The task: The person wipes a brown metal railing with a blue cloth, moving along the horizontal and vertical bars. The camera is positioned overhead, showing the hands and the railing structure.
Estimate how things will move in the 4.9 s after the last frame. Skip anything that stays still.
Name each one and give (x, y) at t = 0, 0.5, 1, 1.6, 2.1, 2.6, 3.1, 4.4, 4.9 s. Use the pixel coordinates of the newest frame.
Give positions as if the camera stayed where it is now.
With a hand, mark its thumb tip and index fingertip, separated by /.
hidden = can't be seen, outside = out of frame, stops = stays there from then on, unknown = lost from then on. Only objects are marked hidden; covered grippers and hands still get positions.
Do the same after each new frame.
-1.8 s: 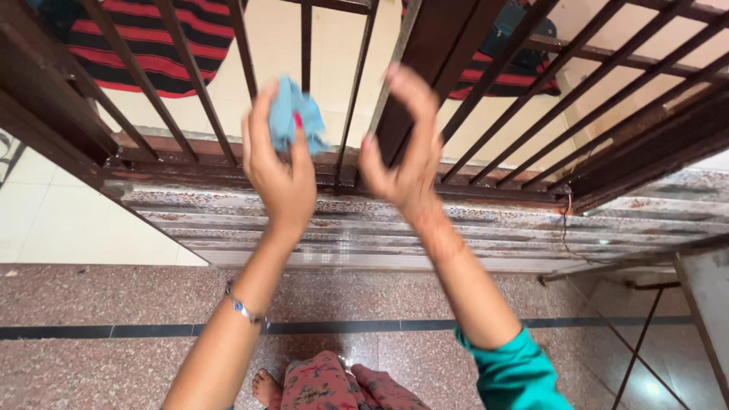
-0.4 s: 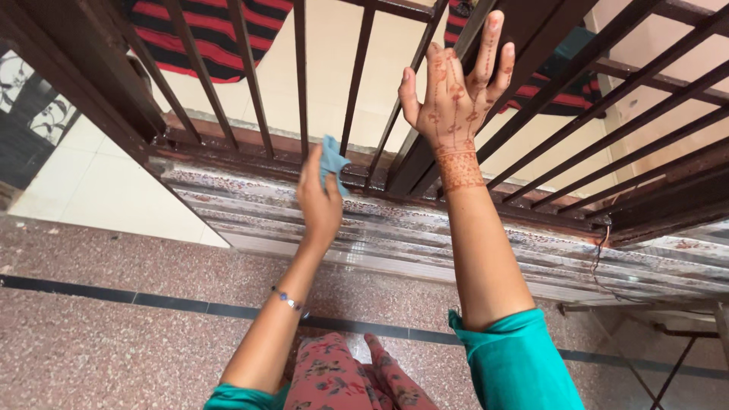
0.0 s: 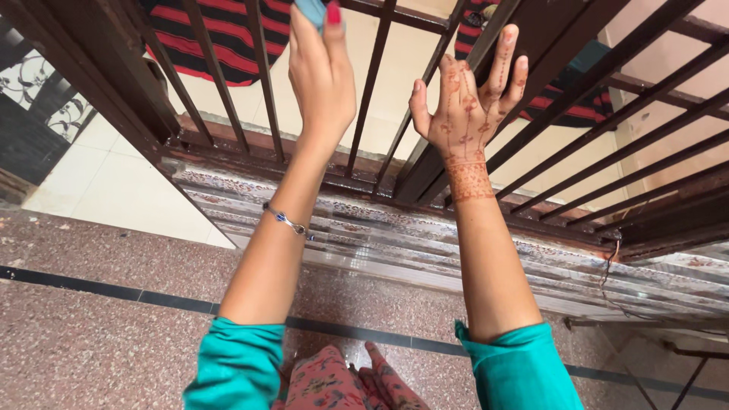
blue cloth: (311, 10) (315, 120) (279, 133) (257, 52) (279, 166) hidden hidden (147, 37) (197, 137)
left hand: (334, 19)/outside (320, 126)/(322, 118) (272, 142)/(259, 111) (269, 74)/(244, 52) (277, 163)/(275, 154) (213, 29)/(209, 42) (207, 28)/(195, 29) (143, 24)/(137, 23) (201, 131)/(194, 125)
right hand: (433, 82)/(448, 56) (433, 82)/(447, 58) (433, 80)/(447, 55) (434, 86)/(446, 63) (441, 93)/(451, 67) (432, 93)/(451, 69) (354, 95)/(377, 40) (376, 80)/(358, 39) (376, 77)/(359, 37)

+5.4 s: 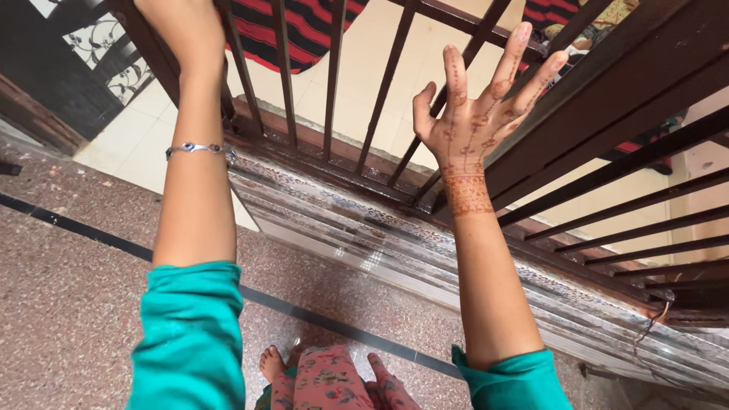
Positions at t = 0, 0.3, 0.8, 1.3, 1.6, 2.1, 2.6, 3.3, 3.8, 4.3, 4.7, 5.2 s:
blue cloth: (218, 80) (188, 50) (217, 107) (318, 174) (398, 183) (388, 192) (400, 195) (370, 179) (367, 177) (372, 166) (352, 183) (341, 165)
left hand: outside (213, 45)/(217, 52) (231, 101)/(229, 103) (322, 192)/(312, 177) (414, 198)/(422, 182) (408, 210)/(416, 191) (408, 214)/(415, 197) (378, 198)/(386, 177) (375, 195)/(384, 175) (382, 186)/(387, 165) (350, 199)/(365, 182) (344, 180)/(357, 166)

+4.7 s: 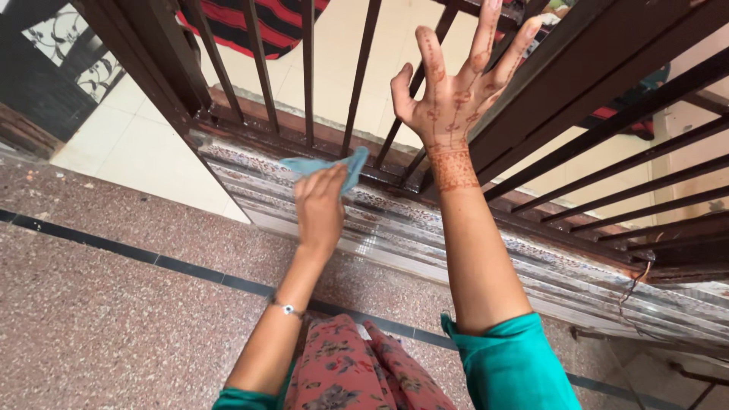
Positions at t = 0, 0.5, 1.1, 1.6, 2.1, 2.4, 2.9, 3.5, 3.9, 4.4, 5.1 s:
blue cloth: (331, 167) (320, 151) (321, 143) (318, 144) (295, 139) (295, 146) (286, 145) (261, 142) (257, 130) (256, 123) (215, 115)
left hand: (331, 185)/(345, 166) (324, 166)/(336, 150) (325, 169)/(335, 141) (331, 163)/(336, 147) (281, 158)/(288, 131) (294, 175)/(304, 151) (292, 167)/(301, 144) (250, 170)/(264, 141) (254, 155)/(260, 134) (253, 151)/(259, 131) (214, 143)/(221, 120)

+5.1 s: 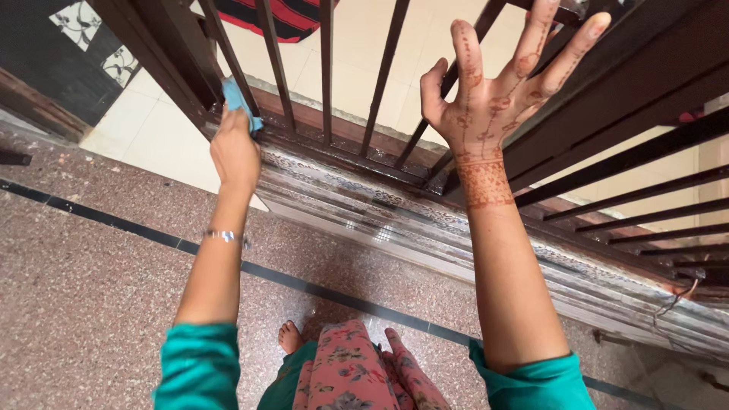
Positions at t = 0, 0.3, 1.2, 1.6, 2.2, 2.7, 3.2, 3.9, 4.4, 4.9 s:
blue cloth: (238, 105) (244, 106) (227, 98) (248, 128) (329, 150) (395, 171) (400, 168) (361, 160) (277, 119) (292, 135)
left hand: (237, 134)/(244, 110) (241, 139)/(247, 116) (215, 112)/(220, 94) (248, 147)/(246, 123) (345, 167)/(336, 152) (429, 210)/(417, 177) (423, 215)/(422, 176) (384, 176)/(360, 153) (310, 136)/(271, 123) (334, 147)/(293, 132)
right hand: (465, 65)/(455, 26) (469, 66)/(458, 27) (476, 64)/(465, 21) (473, 64)/(467, 13) (467, 65)/(462, 16) (463, 61)/(466, 14) (463, 58)/(469, 14) (468, 65)/(473, 18) (471, 67)/(464, 21) (464, 61)/(453, 21)

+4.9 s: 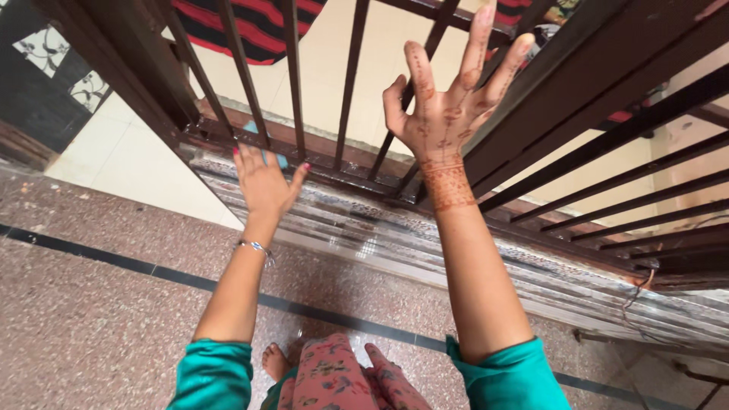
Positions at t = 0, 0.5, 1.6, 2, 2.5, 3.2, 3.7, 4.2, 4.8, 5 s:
blue cloth: (264, 153) (374, 190) (261, 152) (226, 133) (232, 128) (344, 183) (370, 194) (327, 177) (247, 150) (294, 170)
left hand: (307, 163)/(265, 150) (416, 226)/(394, 189) (304, 164)/(270, 151) (268, 151)/(229, 137) (268, 149)/(240, 135) (382, 198)/(371, 179) (414, 220)/(397, 188) (356, 191)/(333, 168) (282, 158)/(258, 150) (332, 179)/(320, 170)
right hand: (421, 79)/(406, 43) (428, 78)/(416, 40) (426, 80)/(412, 43) (424, 83)/(409, 44) (425, 78)/(410, 43) (427, 77)/(419, 43) (426, 74)/(421, 40) (431, 81)/(421, 38) (421, 82)/(405, 45) (414, 80)/(409, 35)

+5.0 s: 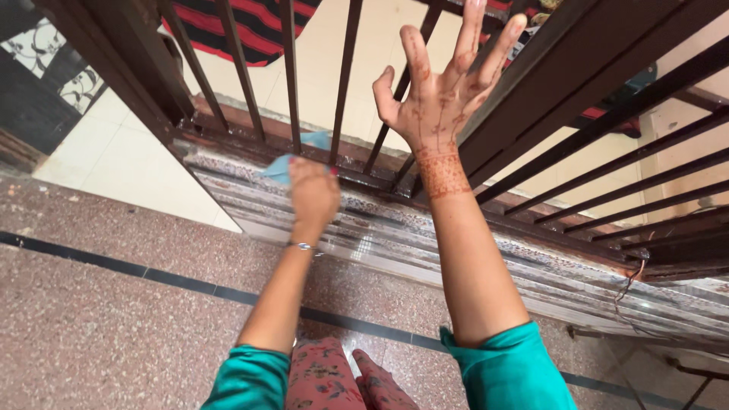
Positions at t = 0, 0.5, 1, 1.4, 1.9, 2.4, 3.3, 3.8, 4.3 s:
blue cloth: (292, 165) (377, 182) (392, 198) (392, 187) (406, 196) (493, 174) (477, 174) (437, 208) (437, 188)
left hand: (330, 174)/(317, 165) (370, 188)/(383, 171) (380, 197)/(390, 185) (396, 199)/(401, 175) (394, 194)/(408, 176) (457, 173)/(478, 136) (545, 126)/(594, 106) (534, 120)/(587, 97) (528, 121)/(585, 102)
right hand: (409, 71)/(404, 25) (468, 102)/(474, 42) (482, 122)/(483, 76) (477, 122)/(478, 87) (471, 132)/(479, 96) (505, 178)/(511, 152) (452, 191)/(444, 169) (431, 223)/(414, 208) (430, 205)/(423, 193)

